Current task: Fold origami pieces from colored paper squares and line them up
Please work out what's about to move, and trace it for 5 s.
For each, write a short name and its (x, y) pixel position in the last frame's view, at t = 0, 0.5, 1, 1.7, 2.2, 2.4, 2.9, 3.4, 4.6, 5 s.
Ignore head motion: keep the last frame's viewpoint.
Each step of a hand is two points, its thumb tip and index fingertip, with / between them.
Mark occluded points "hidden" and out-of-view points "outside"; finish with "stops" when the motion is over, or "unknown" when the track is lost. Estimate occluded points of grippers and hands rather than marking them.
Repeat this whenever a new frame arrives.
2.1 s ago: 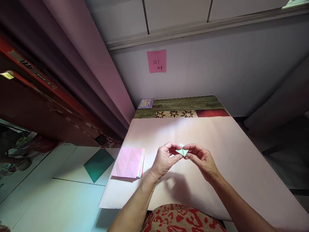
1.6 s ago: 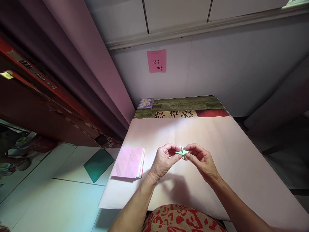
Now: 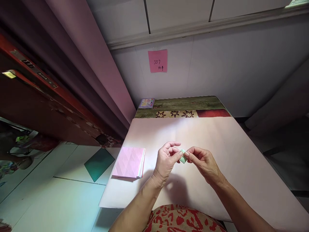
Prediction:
left hand: (185, 152)/(180, 145) (179, 148)/(175, 143) (180, 149)/(178, 148) (184, 154)/(181, 152) (181, 150)/(178, 149) (182, 152)/(179, 151) (185, 154)/(183, 154) (183, 152)/(179, 153) (185, 157)/(184, 152) (185, 157)/(184, 151)
right hand: (186, 152)/(187, 161) (184, 154)/(183, 158) (184, 155)/(184, 158) (188, 151)/(188, 157) (187, 152)/(187, 159) (186, 152)/(186, 159) (184, 155)/(188, 161) (182, 157)/(187, 154) (186, 154)/(185, 159) (186, 155)/(182, 152)

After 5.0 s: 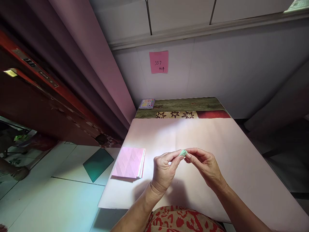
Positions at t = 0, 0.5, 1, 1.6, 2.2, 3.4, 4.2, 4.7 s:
green origami piece: (183, 153) (184, 155) (177, 148) (178, 147) (179, 146) (178, 147) (177, 146) (193, 118)
left hand: (185, 157)/(184, 152) (184, 158)/(185, 159) (177, 149)/(178, 152) (178, 155)/(174, 140) (177, 148)/(178, 145) (172, 148)/(173, 147) (169, 148)/(170, 143) (168, 147)/(170, 144)
right hand: (186, 155)/(183, 152) (185, 156)/(184, 158) (180, 148)/(179, 149) (181, 151)/(186, 140) (183, 146)/(182, 146) (185, 147)/(185, 146) (184, 147)/(184, 149) (196, 121)/(196, 124)

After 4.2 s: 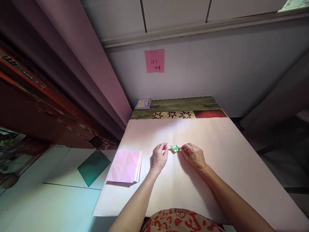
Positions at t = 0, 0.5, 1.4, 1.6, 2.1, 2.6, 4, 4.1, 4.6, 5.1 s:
green origami piece: (175, 148) (190, 119) (186, 118) (186, 118) (186, 118) (186, 118) (178, 135) (179, 142) (176, 147) (179, 149)
left hand: (167, 149)/(168, 145) (166, 149)/(168, 146) (176, 152)/(171, 139) (179, 152)/(171, 139) (180, 149)/(172, 137) (180, 146)/(172, 136) (176, 146)/(168, 133) (176, 148)/(171, 135) (176, 153)/(178, 142) (177, 152)/(178, 150)
right hand: (182, 149)/(181, 150) (193, 122)/(193, 124) (212, 146)/(222, 141) (214, 148)/(224, 141) (212, 142)/(222, 134) (211, 140)/(220, 133) (182, 138)/(180, 137) (183, 147)/(180, 147) (180, 150)/(180, 150) (180, 152)/(182, 153)

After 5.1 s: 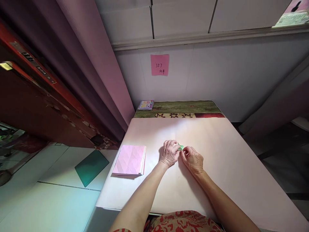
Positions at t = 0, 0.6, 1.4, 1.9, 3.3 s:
left hand: (179, 151)/(180, 149) (178, 150)/(180, 149) (178, 151)/(180, 150) (179, 150)/(180, 151) (172, 143)/(173, 144)

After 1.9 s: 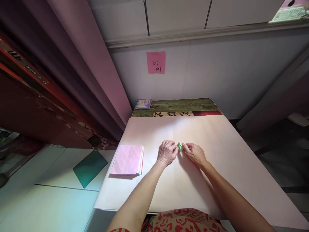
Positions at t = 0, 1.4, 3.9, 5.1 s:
green origami piece: (179, 146) (179, 146) (184, 118) (184, 118)
pink origami paper square: (127, 159) (127, 159) (162, 137) (171, 154)
left hand: (177, 149)/(178, 150) (170, 143)/(171, 143) unknown
right hand: (183, 145)/(184, 152) (180, 152)/(181, 150) (173, 144)/(172, 141) (177, 154)/(179, 153)

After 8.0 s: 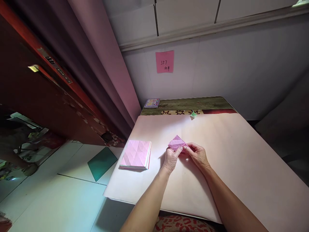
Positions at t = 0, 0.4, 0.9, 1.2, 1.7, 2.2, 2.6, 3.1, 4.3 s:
pink origami paper square: (177, 143) (179, 145) (180, 148) (181, 144) (182, 144) (183, 145) (186, 146) (186, 146) (183, 144)
left hand: (182, 147)/(183, 147) (174, 143)/(175, 140) (178, 149)/(176, 141) (180, 146)/(181, 145) (184, 149)/(184, 149) (180, 146)/(180, 145) (183, 147)/(182, 147) (184, 148)/(183, 148) (184, 147)/(186, 150)
right hand: (184, 147)/(184, 148) (185, 148)/(186, 151) (184, 149)/(184, 152) (185, 147)/(185, 150) (186, 147)/(186, 148) (196, 144)/(189, 140) (198, 142)/(188, 142) (192, 145)/(188, 145) (190, 145)/(194, 133)

